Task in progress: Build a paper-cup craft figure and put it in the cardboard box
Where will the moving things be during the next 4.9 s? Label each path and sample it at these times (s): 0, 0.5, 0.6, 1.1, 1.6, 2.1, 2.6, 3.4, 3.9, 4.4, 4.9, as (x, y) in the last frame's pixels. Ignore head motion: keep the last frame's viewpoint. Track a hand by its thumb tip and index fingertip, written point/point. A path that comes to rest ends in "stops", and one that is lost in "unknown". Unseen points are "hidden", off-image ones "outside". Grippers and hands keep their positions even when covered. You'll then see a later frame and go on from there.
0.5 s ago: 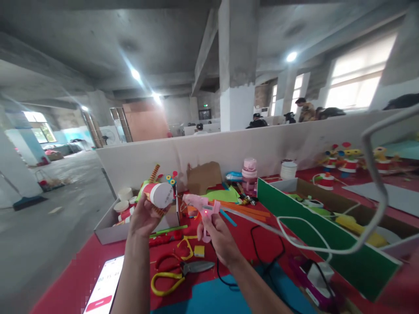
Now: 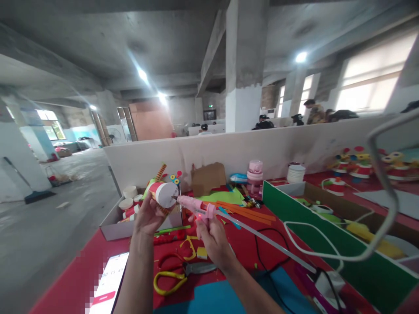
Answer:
right hand: (198, 218)/(192, 214) (196, 216)/(192, 216) (197, 217)/(193, 216) (197, 215)/(194, 213) (198, 216)/(196, 213) (196, 215)/(193, 212) (196, 218)/(192, 212) (199, 219)/(196, 217) (200, 214)/(196, 207) stops

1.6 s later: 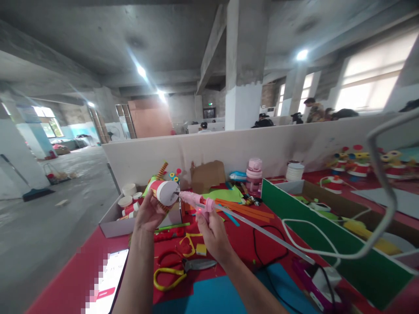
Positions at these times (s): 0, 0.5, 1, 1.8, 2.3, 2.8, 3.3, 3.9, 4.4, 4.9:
right hand: (198, 213)/(195, 210) (196, 212)/(193, 209) (196, 215)/(192, 209) (198, 216)/(196, 214) (199, 211)/(196, 204) (197, 211)/(194, 201) (197, 211)/(194, 203) (199, 210)/(197, 204) (200, 214)/(196, 210) (198, 216)/(196, 213)

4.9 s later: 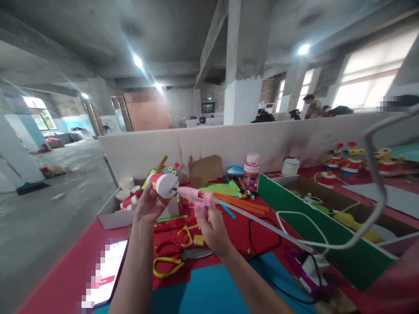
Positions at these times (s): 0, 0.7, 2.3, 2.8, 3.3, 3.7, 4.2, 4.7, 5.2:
small yellow paper tube: (198, 240) (198, 240) (198, 240) (198, 240) (197, 218) (200, 200) (196, 196) (191, 190) (191, 190)
pink hot glue gun: (198, 197) (196, 197) (228, 214) (233, 218) stops
left hand: (151, 182)/(161, 175) (152, 182)/(162, 175) (148, 179)/(157, 173) (146, 179)/(156, 173) (147, 180)/(157, 173) (154, 182)/(161, 174) (155, 182)/(160, 172) (158, 182)/(165, 174) (162, 182)/(168, 177)
right hand: (197, 207)/(194, 204) (197, 206)/(194, 200) (227, 215)/(230, 227) (204, 233)/(208, 222) (197, 223)/(195, 216) (197, 205)/(197, 194) (193, 200)/(196, 192) (186, 195)/(190, 187) (187, 194)/(191, 187)

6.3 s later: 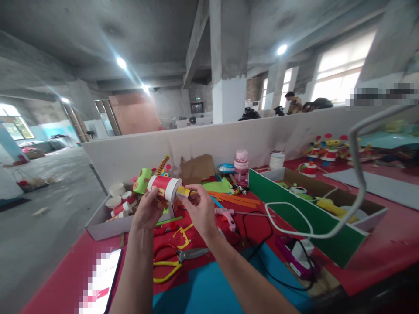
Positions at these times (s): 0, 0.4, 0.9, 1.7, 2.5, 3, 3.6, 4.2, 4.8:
small yellow paper tube: (184, 191) (193, 197) (202, 211) hidden hidden hidden hidden hidden hidden
paper-cup figure with green head and orange eyes: (160, 186) (171, 188) (187, 196) (192, 201) (192, 202) (191, 200) (163, 189) (152, 188) (154, 187)
left hand: (158, 186)/(160, 183) (172, 189)/(171, 184) (193, 200)/(189, 193) (197, 209)/(193, 196) (198, 209)/(193, 198) (197, 208)/(192, 197) (168, 195)/(167, 183) (153, 194)/(155, 183) (154, 192)/(157, 183)
right hand: (182, 196)/(186, 189) (191, 200)/(195, 194) (199, 212)/(200, 206) (195, 217)/(196, 209) (196, 218)/(197, 210) (194, 218)/(197, 210) (195, 217)/(196, 212) (190, 220)/(189, 224) (190, 220)/(189, 224)

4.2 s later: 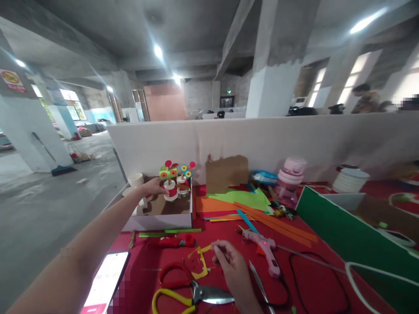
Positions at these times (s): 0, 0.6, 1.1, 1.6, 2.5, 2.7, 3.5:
left hand: (170, 193)/(175, 181) (172, 192)/(177, 180) (170, 193)/(175, 182) (172, 194)/(176, 184) (160, 191)/(162, 178) (152, 191)/(153, 179) outside

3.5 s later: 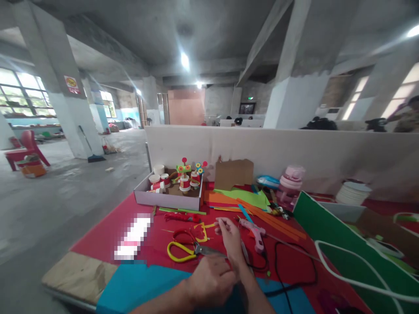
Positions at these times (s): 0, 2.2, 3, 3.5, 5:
left hand: (234, 281)/(235, 287) (184, 165)/(181, 164) (182, 165)/(179, 163) stops

